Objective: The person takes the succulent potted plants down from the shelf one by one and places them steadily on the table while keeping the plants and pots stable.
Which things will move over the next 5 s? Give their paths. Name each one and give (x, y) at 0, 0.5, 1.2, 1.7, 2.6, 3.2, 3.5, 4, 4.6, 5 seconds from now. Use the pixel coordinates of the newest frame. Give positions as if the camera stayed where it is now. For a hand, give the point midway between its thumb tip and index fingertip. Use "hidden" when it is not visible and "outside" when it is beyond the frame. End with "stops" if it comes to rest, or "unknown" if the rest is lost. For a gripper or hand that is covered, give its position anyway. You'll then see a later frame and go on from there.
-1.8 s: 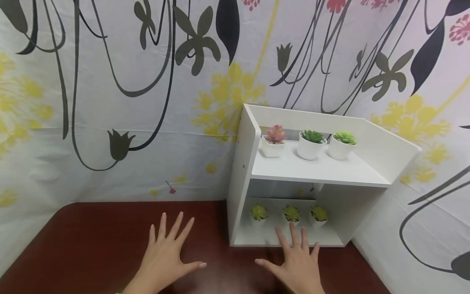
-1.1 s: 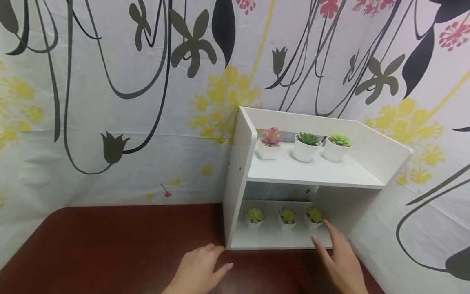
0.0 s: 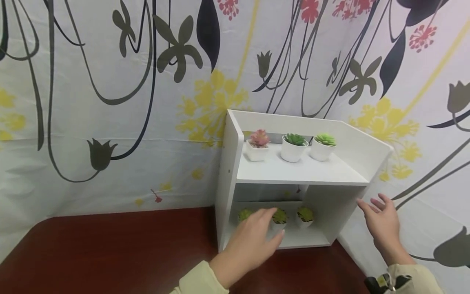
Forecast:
pink succulent in square white pot: (258, 145) (258, 145) (258, 145) (260, 142) (272, 150) (297, 184) (281, 209) (229, 226) (196, 226) (198, 230)
left hand: (286, 221) (296, 191) (276, 151) (264, 145) (282, 152) (307, 194) (291, 219) (240, 234) (205, 233) (205, 234)
right hand: (376, 195) (360, 189) (357, 194) stops

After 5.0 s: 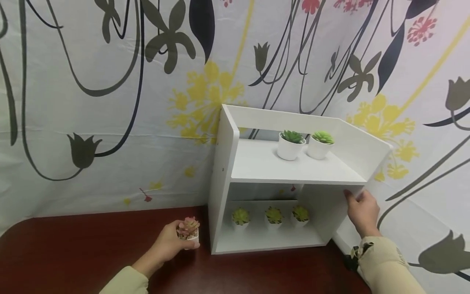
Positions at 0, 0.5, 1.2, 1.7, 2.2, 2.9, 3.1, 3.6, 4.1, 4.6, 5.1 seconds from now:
dark green succulent in round white pot: (291, 145) (291, 145) (291, 145) (291, 145) (291, 145) (291, 145) (292, 145) (292, 143) (292, 142) (294, 144) (306, 157)
left hand: (197, 235) (201, 239) (197, 228) (242, 229) (294, 203) (297, 149) (292, 145) (291, 144) (292, 142) (298, 148) (311, 163)

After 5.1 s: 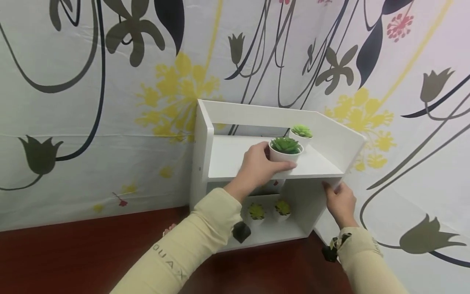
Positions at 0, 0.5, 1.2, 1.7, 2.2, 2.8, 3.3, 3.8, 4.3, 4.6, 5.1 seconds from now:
dark green succulent in round white pot: (285, 152) (275, 196) (220, 227) (164, 231) (141, 233) (136, 241) (136, 245) stops
left hand: (289, 158) (282, 201) (227, 231) (172, 232) (149, 233) (142, 242) (141, 245) (138, 239) (193, 243) (236, 231) (283, 181)

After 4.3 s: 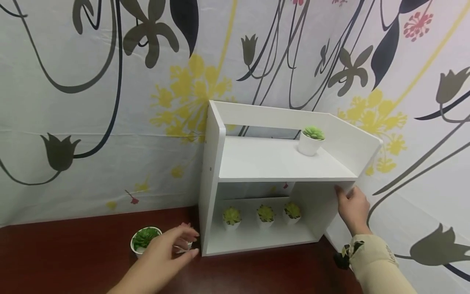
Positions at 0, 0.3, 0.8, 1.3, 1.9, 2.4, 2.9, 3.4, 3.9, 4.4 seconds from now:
light green succulent in round white pot: (311, 140) (311, 140) (311, 140) (311, 140) (311, 140) (313, 140) (313, 139) (322, 140) stops
left hand: (203, 243) (247, 232) (295, 183) (301, 158) (307, 154) (311, 148) (312, 139) (315, 138) (317, 135) (322, 140)

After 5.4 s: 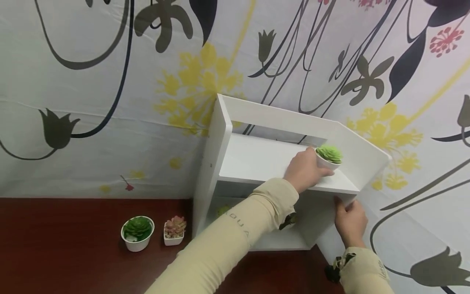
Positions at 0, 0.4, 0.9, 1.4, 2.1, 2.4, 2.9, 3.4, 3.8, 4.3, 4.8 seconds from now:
light green succulent in round white pot: (328, 158) (327, 169) (300, 212) (201, 232) (103, 218) (91, 227) (89, 235) stops
left hand: (329, 165) (328, 176) (301, 215) (208, 236) (110, 219) (96, 226) (93, 236) (91, 230) (118, 227) (203, 268) (229, 252)

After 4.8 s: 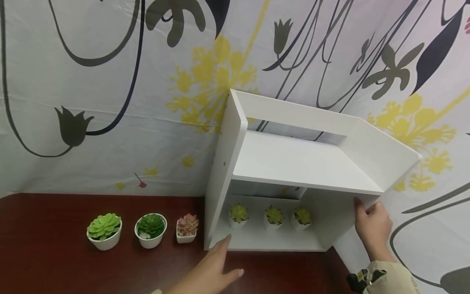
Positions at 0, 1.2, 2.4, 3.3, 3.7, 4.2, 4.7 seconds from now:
small yellow-green succulent in white pot: (238, 216) (240, 215) (246, 230) (202, 259) (184, 260) stops
left hand: (242, 252) (245, 216) (254, 232) (208, 261) (190, 260) stops

